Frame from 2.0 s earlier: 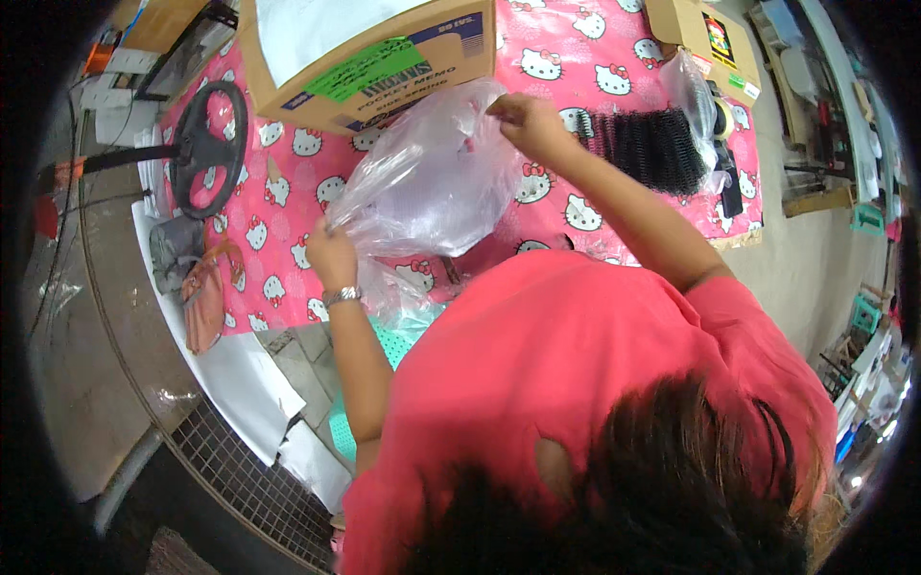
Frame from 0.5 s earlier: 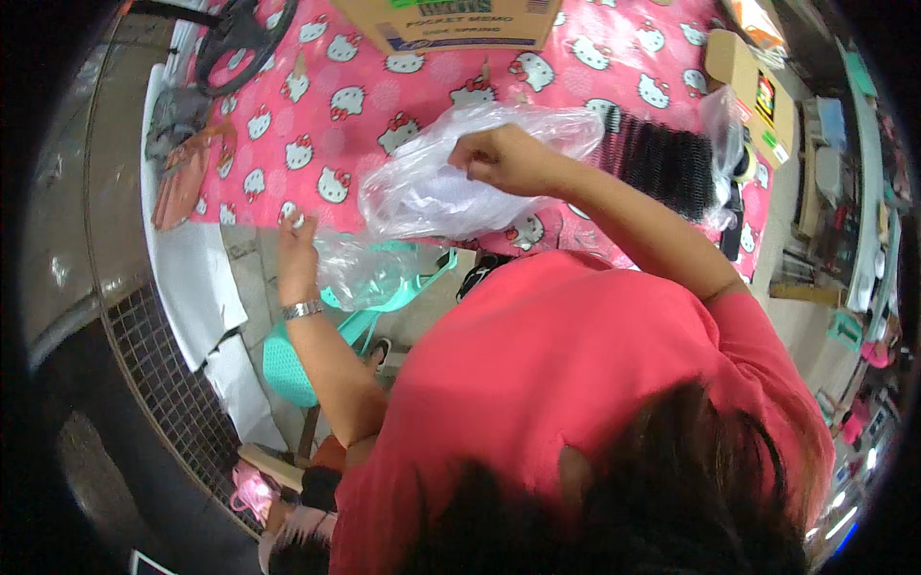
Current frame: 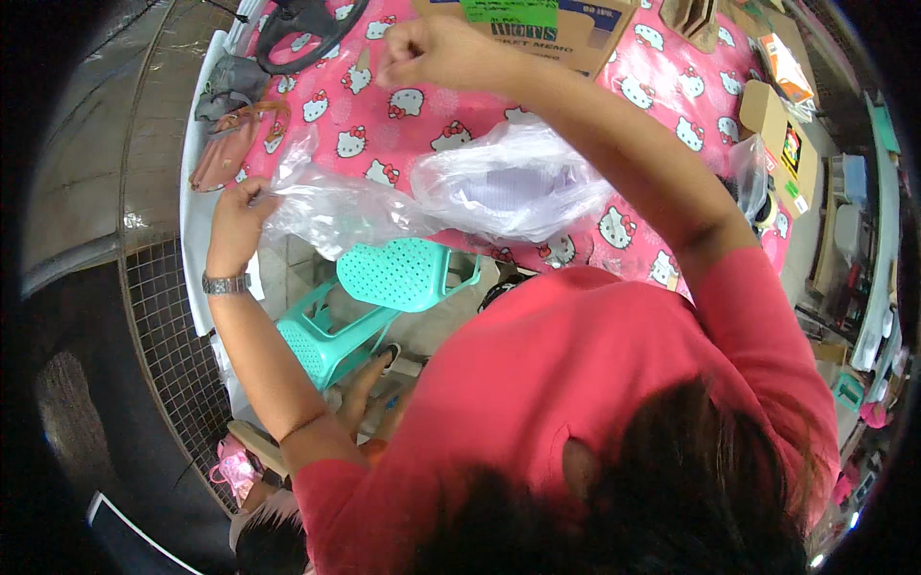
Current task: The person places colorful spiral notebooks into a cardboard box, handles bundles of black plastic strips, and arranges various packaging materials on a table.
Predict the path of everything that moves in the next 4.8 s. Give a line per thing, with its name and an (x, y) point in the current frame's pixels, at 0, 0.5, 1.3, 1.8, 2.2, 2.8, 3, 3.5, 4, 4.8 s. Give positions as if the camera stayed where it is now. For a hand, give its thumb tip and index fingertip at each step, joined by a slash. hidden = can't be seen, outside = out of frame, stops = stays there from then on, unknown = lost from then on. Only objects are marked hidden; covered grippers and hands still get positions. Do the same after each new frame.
empty clear plastic bag: (334, 208) (301, 123) (318, 57) (388, 92) (391, 115) (453, 43) (435, 12) (425, 17) (438, 34) (397, 93)
left hand: (278, 200)/(276, 189) (248, 137)/(254, 127) (277, 107)/(289, 88) (278, 146)/(283, 134) (294, 78)/(326, 46) (378, 41)/(383, 17) (360, 43)/(360, 25) (328, 26)/(365, 6) (280, 35)/(284, 33) (296, 79)/(295, 48)
right hand: (385, 84)/(382, 73) (343, 25)/(357, 17) outside outside (441, 58)/(362, 24) outside outside (469, 1)/outside outside (400, 42)/(397, 27)

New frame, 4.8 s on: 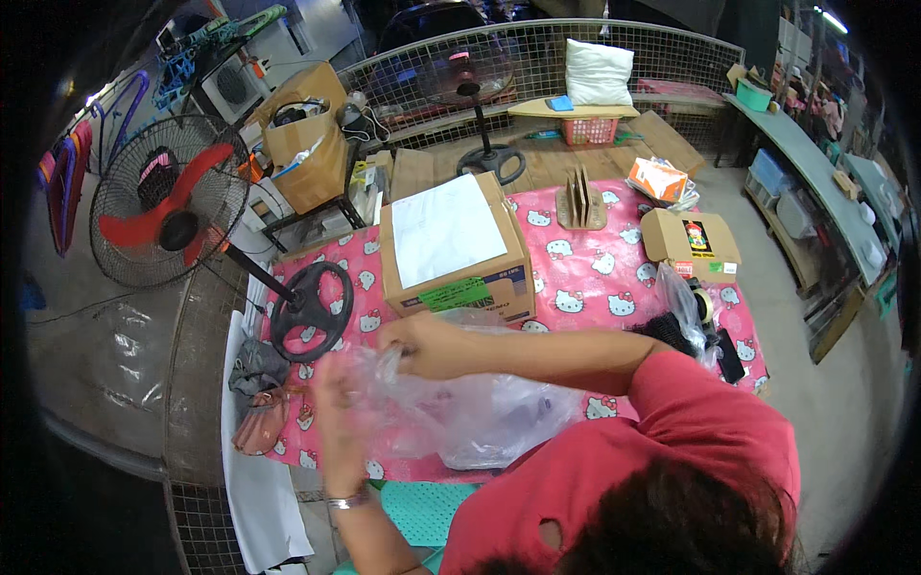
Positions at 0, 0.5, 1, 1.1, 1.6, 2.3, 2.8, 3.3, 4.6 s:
clear plastic bag of paper scraps: (511, 421) (511, 421) (511, 421) (511, 421) (511, 421) (511, 421) (511, 421) (511, 421) (465, 406)
empty clear plastic bag: (403, 395) (346, 392) (388, 426) (402, 414) (345, 399) (410, 407) (433, 389) (434, 387) hidden
left hand: (343, 394)/(334, 373) (279, 456)/(267, 433) (294, 487)/(298, 461) (356, 487)/(353, 467) (276, 463)/(267, 448) (386, 455)/(376, 446) (405, 425)/(400, 411) (433, 424)/(433, 414) (406, 443)/(415, 438)
right hand: (394, 365)/(389, 355) (426, 325)/(404, 309) (449, 366)/(424, 355) (430, 349)/(414, 339) (394, 334)/(378, 323) (462, 363)/(443, 357) (465, 356)/(452, 344) (454, 386)/(447, 381) (492, 356)/(492, 345)

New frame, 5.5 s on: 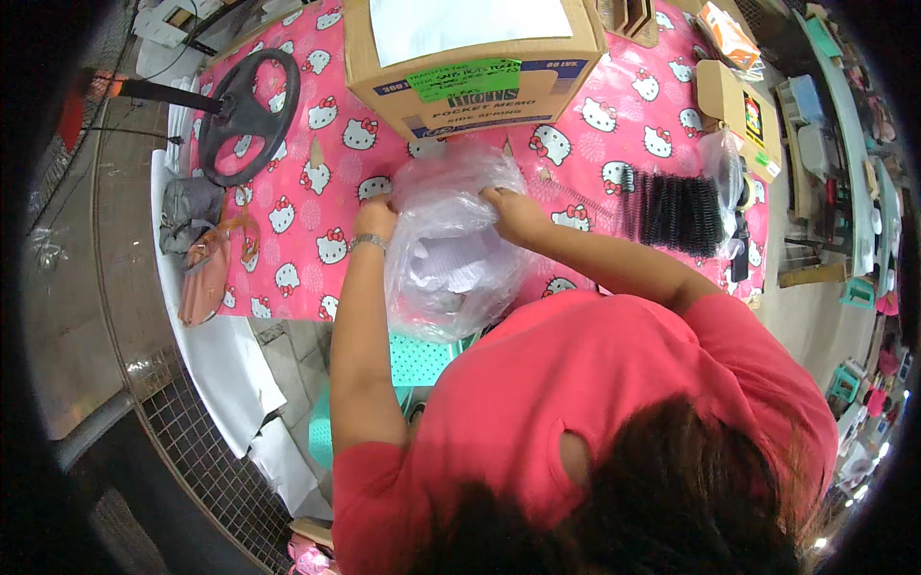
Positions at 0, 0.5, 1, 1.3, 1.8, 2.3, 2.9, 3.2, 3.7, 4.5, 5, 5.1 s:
clear plastic bag of paper scraps: (453, 259) (445, 252) (436, 234) (413, 237) (413, 195) (439, 186) (417, 220) (444, 214) (441, 217) (459, 231) (462, 241) (462, 241)
empty clear plastic bag: (449, 165) (403, 179) hidden hidden hidden hidden hidden hidden hidden hidden hidden hidden
left hand: (395, 208)/(392, 199) (366, 240)/(370, 231) (374, 279)/(389, 267) (383, 296)/(393, 278) (347, 271)/(354, 258) (339, 239)/(343, 197) (317, 261)/(292, 242) (441, 223)/(439, 212) (334, 189)/(354, 187) (365, 256)/(379, 249) (366, 284)/(356, 275) (387, 263)/(368, 245)
right hand: (504, 217)/(487, 195) (493, 206)/(476, 169) (464, 172)/(458, 148) (447, 167)/(467, 130) (468, 155)/(456, 139) (500, 161)/(478, 140) (464, 161)/(449, 145) (483, 176)/(474, 166) (505, 189)/(488, 161) (530, 156)/(518, 149) (544, 169)/(536, 152) (530, 201)/(520, 177)

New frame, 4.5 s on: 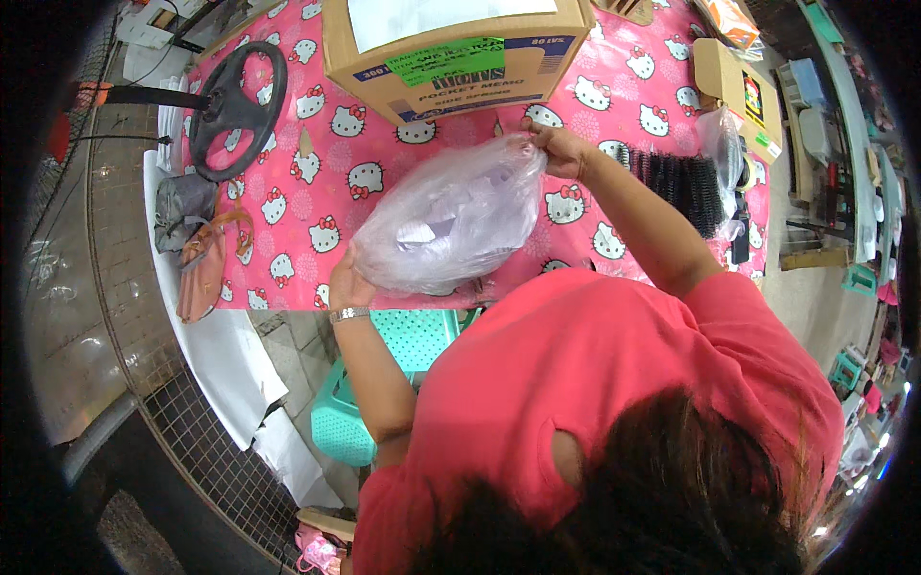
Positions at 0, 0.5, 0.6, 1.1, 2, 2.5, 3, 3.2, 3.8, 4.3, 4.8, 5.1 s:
clear plastic bag of paper scraps: (449, 216) (453, 227) (451, 227) (465, 228) (456, 234) (470, 227) (457, 233) (448, 222) (447, 231) (317, 216) (243, 236) (243, 232)
left hand: (354, 246)/(368, 238) (358, 274)/(347, 265) (376, 252)/(356, 235) (385, 175)/(397, 178) (397, 310)/(400, 293) (445, 235)/(423, 204) (360, 193)/(353, 193) (479, 245)/(470, 231) (452, 294)/(426, 255) (341, 266)/(315, 249) (266, 241)/(256, 227) (269, 231)/(254, 218)
right hand: (518, 136)/(506, 129) (533, 149)/(525, 132) (519, 182)/(509, 158) (558, 268)/(542, 261) (527, 181)/(504, 164) (501, 249)/(491, 235) (493, 236)/(484, 229) (486, 222)/(465, 214) (495, 228)/(465, 212) (395, 257)/(369, 245) (260, 533)/(281, 499) (249, 416)/(275, 420)

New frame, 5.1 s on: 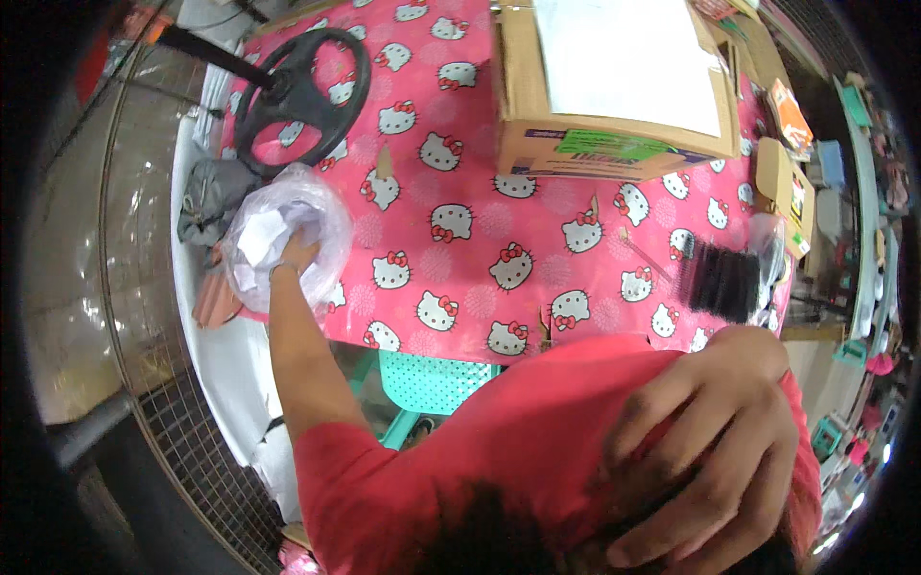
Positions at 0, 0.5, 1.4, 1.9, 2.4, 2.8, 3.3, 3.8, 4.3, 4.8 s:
white paper sheet: (626, 60) (626, 60) (591, 18) (577, 29) (604, 62) (635, 166) (677, 379) (563, 288) (411, 340) (275, 289)
left hand: (316, 244)/(299, 225) (414, 119)/(408, 103) outside outside outside (514, 83)/(507, 79) (527, 349)/(516, 322) (543, 329)/(501, 292) (336, 372)/(337, 355) (258, 316)/(238, 321)
right hand: (672, 550)/(667, 544) (710, 130)/(710, 101) (674, 34)/(666, 21) (659, 15)/(643, 8) (685, 69)/(683, 54) (722, 168)/(730, 153) (749, 315)/(767, 309) (632, 247)/(616, 240) (422, 268)/(401, 275) (281, 273)/(257, 238)

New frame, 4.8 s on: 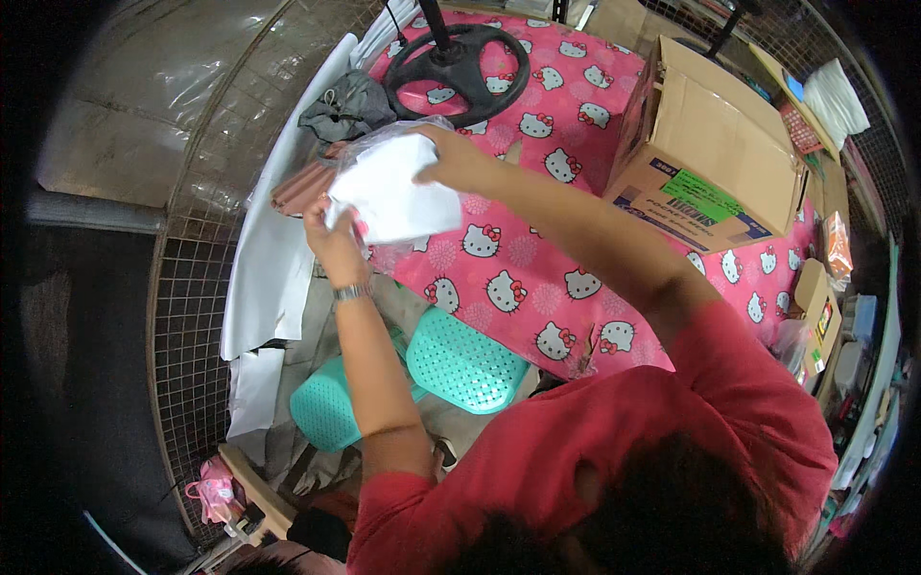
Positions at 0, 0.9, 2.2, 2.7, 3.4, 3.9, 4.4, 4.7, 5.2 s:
clear plastic bag of paper scraps: (371, 147) (371, 147) (400, 177) (445, 155) stops
white paper sheet: (396, 190) (388, 177) (408, 174) (403, 164) (403, 164) (403, 164) (403, 164) hidden hidden
cardboard box with green label: (708, 151) (708, 151) (708, 151) (708, 151) (689, 157) (702, 142) (668, 139) (656, 145) (651, 140)
stack of clear plastic sheets: hidden hidden hidden hidden hidden (714, 107) (714, 107) (724, 126) (799, 257)
left hand: (354, 211)/(333, 205) (366, 168)/(371, 170) (409, 199)/(386, 187) (503, 174)/(491, 165) (665, 170)/(660, 144) (694, 101)/(691, 83) (649, 112)/(606, 68) (654, 98)/(616, 64) (648, 88)/(615, 61)
right hand: (415, 176)/(408, 140) (420, 203)/(418, 201) (469, 182)/(458, 164) (785, 263)/(789, 249) (737, 233)/(737, 210) (756, 164)/(755, 149) (757, 119)/(754, 114) (731, 110)/(729, 101) (788, 281)/(797, 280)

